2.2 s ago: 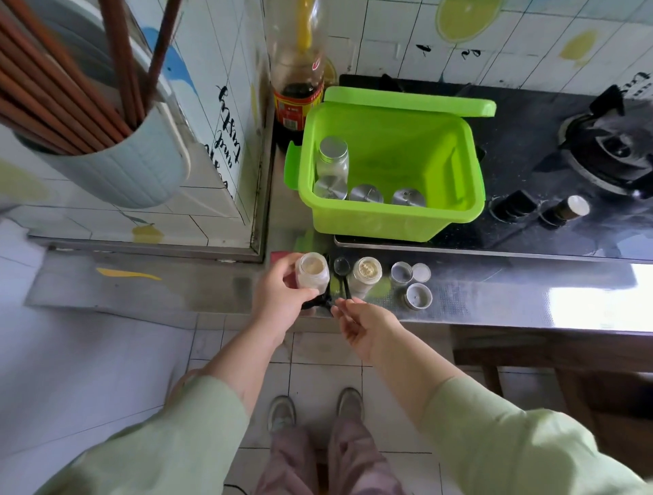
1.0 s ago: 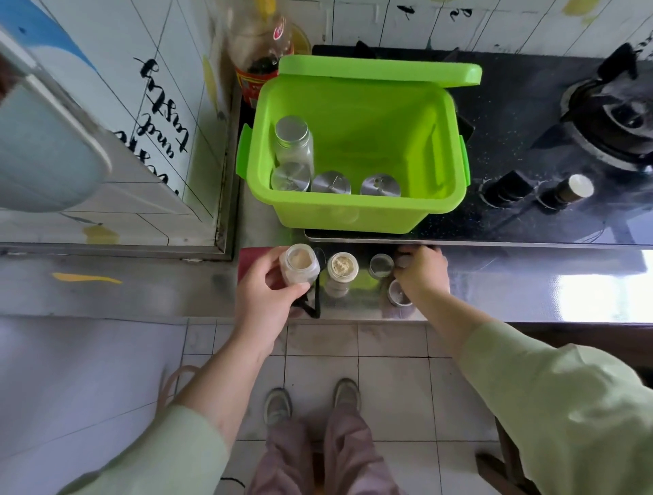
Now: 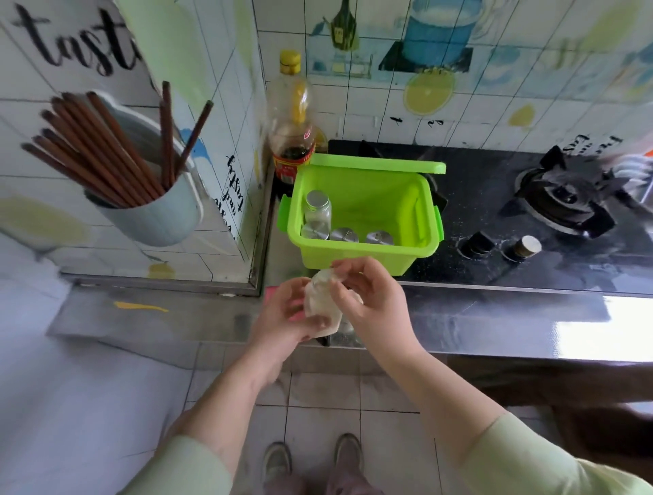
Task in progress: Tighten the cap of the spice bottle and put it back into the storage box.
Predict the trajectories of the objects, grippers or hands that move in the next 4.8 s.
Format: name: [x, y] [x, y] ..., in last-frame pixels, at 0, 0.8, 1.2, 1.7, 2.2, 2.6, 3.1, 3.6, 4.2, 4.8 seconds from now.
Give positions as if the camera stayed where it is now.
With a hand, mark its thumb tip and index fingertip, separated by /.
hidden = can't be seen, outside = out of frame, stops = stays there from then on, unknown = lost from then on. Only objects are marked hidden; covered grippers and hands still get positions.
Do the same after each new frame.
glass spice jar with pale powder: [322, 304] [307, 325] [310, 321] [312, 305] [313, 297] [311, 308] [302, 292] [309, 296] [316, 291] [304, 283]
white perforated shaker insert: [325, 278] [305, 292] [312, 297] [308, 278] [311, 265] [309, 279] [300, 274] [313, 286] [323, 270] hidden
shallow silver screw cap: [380, 302] [380, 302] [380, 302] [380, 302] [380, 302] [380, 302] [380, 301] [374, 304] [349, 257] [325, 256]
left hand: [333, 323]/[319, 285] [302, 285]/[321, 294] [299, 281]/[318, 287] [301, 271]/[319, 277] [301, 260]/[319, 259] [294, 262]/[315, 270] [314, 308]/[306, 278] [314, 317]/[312, 282] [321, 310]/[325, 266] [299, 304]/[332, 246]
right hand: [332, 284]/[338, 278] [304, 307]/[299, 298] [306, 307]/[308, 278] [317, 277]/[306, 263] [313, 266]/[299, 261] [326, 268]/[311, 260] [383, 305]/[378, 287] [380, 310]/[370, 295] [341, 271]/[349, 247] [323, 278]/[304, 235]

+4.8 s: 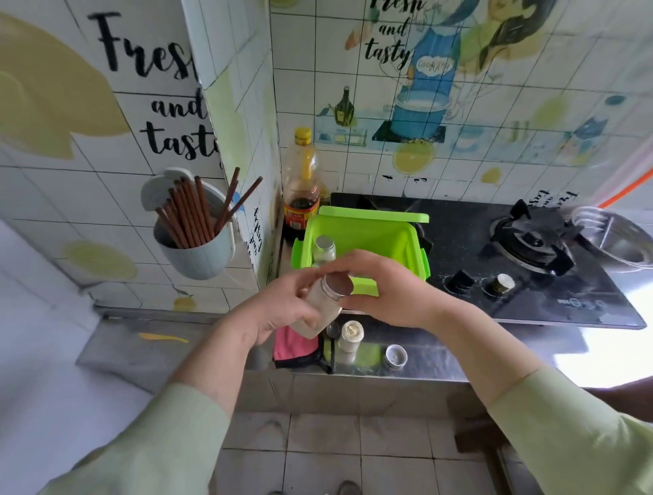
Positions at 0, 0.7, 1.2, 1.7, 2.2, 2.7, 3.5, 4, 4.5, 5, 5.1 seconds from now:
glass spice jar with pale powder: [320, 307] [318, 303] [317, 308] [324, 309] [322, 306] [322, 307] [326, 311] [327, 318] [328, 310] [363, 237] [362, 243]
shallow silver screw cap: [338, 285] [337, 291] [336, 291] [346, 299] [344, 291] [338, 296] [343, 300] [347, 309] [344, 297] [346, 271] [347, 266]
left hand: [317, 323]/[341, 278] [322, 327]/[326, 283] [325, 327]/[326, 284] [340, 336]/[337, 285] [333, 332]/[336, 290] [332, 333]/[331, 294] [340, 335]/[332, 291] [340, 343]/[339, 302] [349, 328]/[339, 291] [319, 256]/[309, 232] [314, 253]/[308, 228]
right hand: [336, 302]/[322, 269] [336, 309]/[317, 282] [340, 302]/[317, 290] [323, 282]/[364, 296] [331, 313]/[333, 287] [332, 319]/[320, 277] [330, 305]/[347, 283] [333, 327]/[332, 292] [329, 300]/[345, 296] [362, 217]/[373, 215] [357, 226]/[371, 229]

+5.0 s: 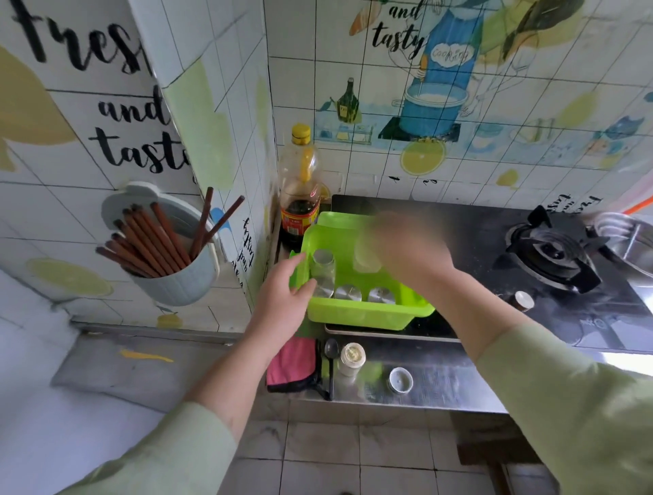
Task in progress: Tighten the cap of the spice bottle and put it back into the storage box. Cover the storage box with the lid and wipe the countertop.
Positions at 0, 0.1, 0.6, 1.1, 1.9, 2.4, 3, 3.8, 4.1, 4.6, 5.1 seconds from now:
glass spice jar with pale powder: [367, 256] [365, 262] [348, 271] [353, 271] hidden hidden hidden hidden hidden hidden hidden
small glass bottle: [350, 363] [350, 363] [350, 363] [350, 363] [350, 363] [350, 363] [350, 363] [351, 359] [342, 360] [324, 320] [317, 332]
shallow silver screw cap: [347, 294] [348, 288] [350, 263] [354, 262] hidden hidden hidden hidden hidden hidden hidden
deep silver metal cap: [400, 381] [400, 381] [400, 381] [400, 381] [400, 381] [400, 381] [400, 377] [381, 361] [356, 355] [346, 313] [340, 325]
green box lid with handle: [357, 219] [357, 219] [357, 219] [385, 207] [376, 264] [368, 269] stops
left hand: [316, 279]/[305, 249] [310, 273]/[304, 244] [311, 255]/[315, 227] [338, 216]/[334, 207] [318, 277]/[318, 272] [315, 292]/[315, 281] [294, 347]/[299, 330] [361, 371]/[354, 348] [362, 380]/[353, 343] [353, 357]/[344, 302] [351, 361]/[336, 312]
right hand: [366, 234]/[379, 230] [359, 242]/[376, 244] [340, 268]/[358, 261] [422, 213]/[421, 218] [426, 285]/[439, 265] [430, 292]/[437, 275] [401, 387]/[402, 352] [374, 376]/[379, 351] [355, 378]/[367, 353] [330, 348]/[344, 295] [328, 350]/[322, 306]

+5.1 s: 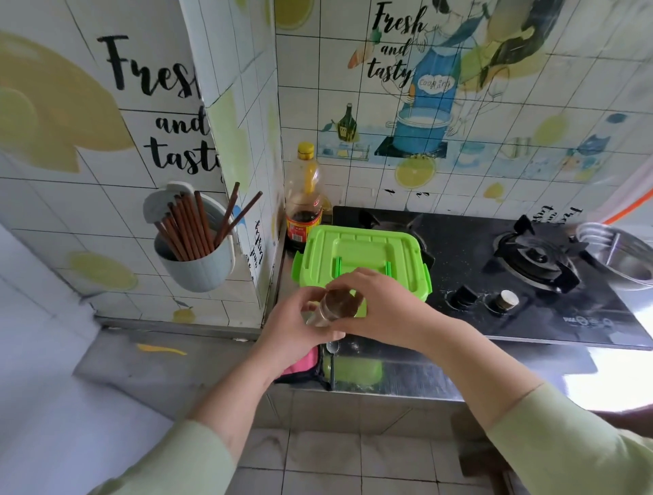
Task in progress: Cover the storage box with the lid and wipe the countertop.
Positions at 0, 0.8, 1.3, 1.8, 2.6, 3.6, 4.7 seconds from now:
small glass bottle: [319, 313] [315, 330] [312, 332] [311, 331] [348, 363] [259, 355] [262, 356]
small spoon with black handle: [333, 360] [333, 360] [333, 360] [333, 360] [333, 360] [332, 354] [276, 354]
deep silver metal cap: [340, 304] [332, 322] [330, 325] [328, 320] [354, 345] [258, 344] [259, 343]
pink cloth with black trim: [303, 363] [303, 363] [303, 363] [303, 363] [303, 363] [303, 363] [295, 348]
left hand: [349, 334]/[336, 294] [338, 350]/[330, 314] [336, 354]/[328, 317] [332, 348]/[328, 316] [295, 361]/[300, 331] [271, 361]/[258, 353] [281, 361]/[288, 362]
right hand: [330, 322]/[324, 287] [328, 338]/[317, 301] [322, 342]/[318, 308] [313, 331]/[328, 306] [349, 347]/[359, 334] [336, 356]/[342, 355] [300, 369]/[293, 365]

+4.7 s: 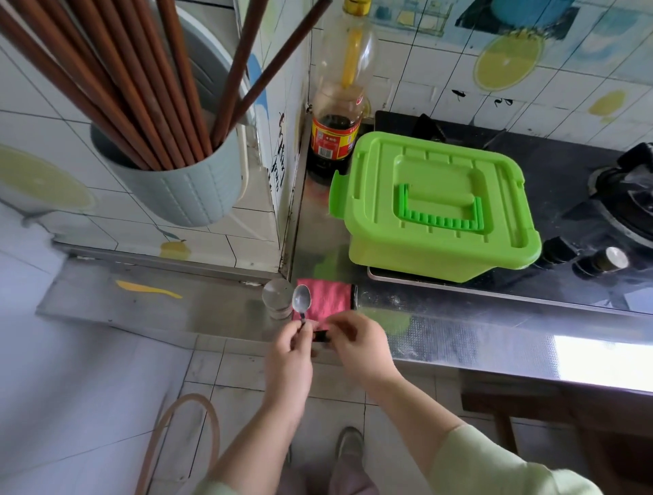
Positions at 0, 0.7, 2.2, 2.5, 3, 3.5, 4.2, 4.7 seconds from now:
small spoon with black handle: [302, 311] [331, 303] [404, 316] [417, 316] [430, 322] [421, 319] [380, 321] [346, 322]
pink cloth with black trim: [325, 304] [417, 322] [435, 313] [410, 334] [461, 314] [456, 328] [447, 329] [361, 320]
left hand: [309, 321]/[319, 324] [322, 318]/[341, 324] [383, 324]/[393, 324] [398, 322]/[403, 321] [407, 332]/[416, 337] [400, 330]/[408, 337] [363, 332]/[374, 338] [333, 333]/[344, 338]
right hand: [332, 330]/[322, 325] [401, 330]/[412, 308] [438, 332]/[429, 288] [412, 355]/[392, 319] [461, 325]/[452, 285] [448, 350]/[447, 304] [441, 351]/[441, 307] [351, 347]/[337, 305]

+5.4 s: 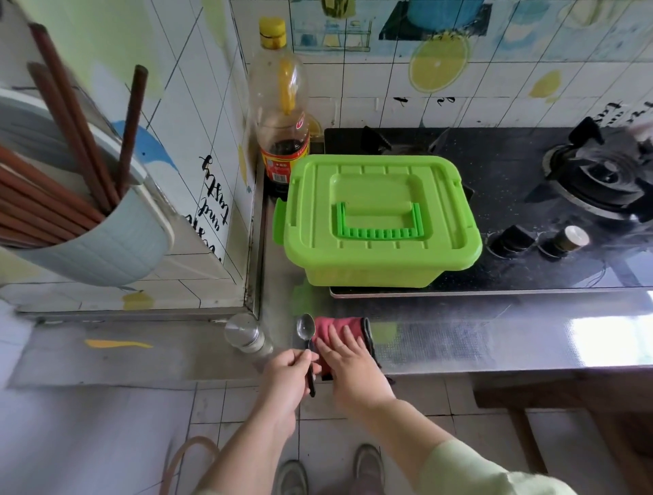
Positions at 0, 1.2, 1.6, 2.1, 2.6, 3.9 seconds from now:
small glass bottle: [253, 342] [253, 342] [253, 342] [253, 342] [253, 342] [292, 336]
small spoon with black handle: [307, 344] [359, 337] [315, 349] [277, 359] [316, 353] [340, 330]
deep silver metal cap: [242, 331] [242, 331] [242, 331] [242, 331] [242, 331] [292, 325]
pink cloth with black trim: [342, 340] [446, 316] [378, 341] [308, 330] [306, 336] [306, 336]
left hand: [306, 354]/[317, 360] [355, 348]/[366, 354] [315, 359]/[327, 363] [276, 369]/[282, 381] [317, 359]/[319, 377] [315, 333]/[293, 315]
right hand: [338, 366]/[319, 322] [447, 339]/[434, 293] [379, 368]/[357, 321] [288, 359]/[284, 319] [317, 350]/[317, 362] [328, 349]/[328, 313]

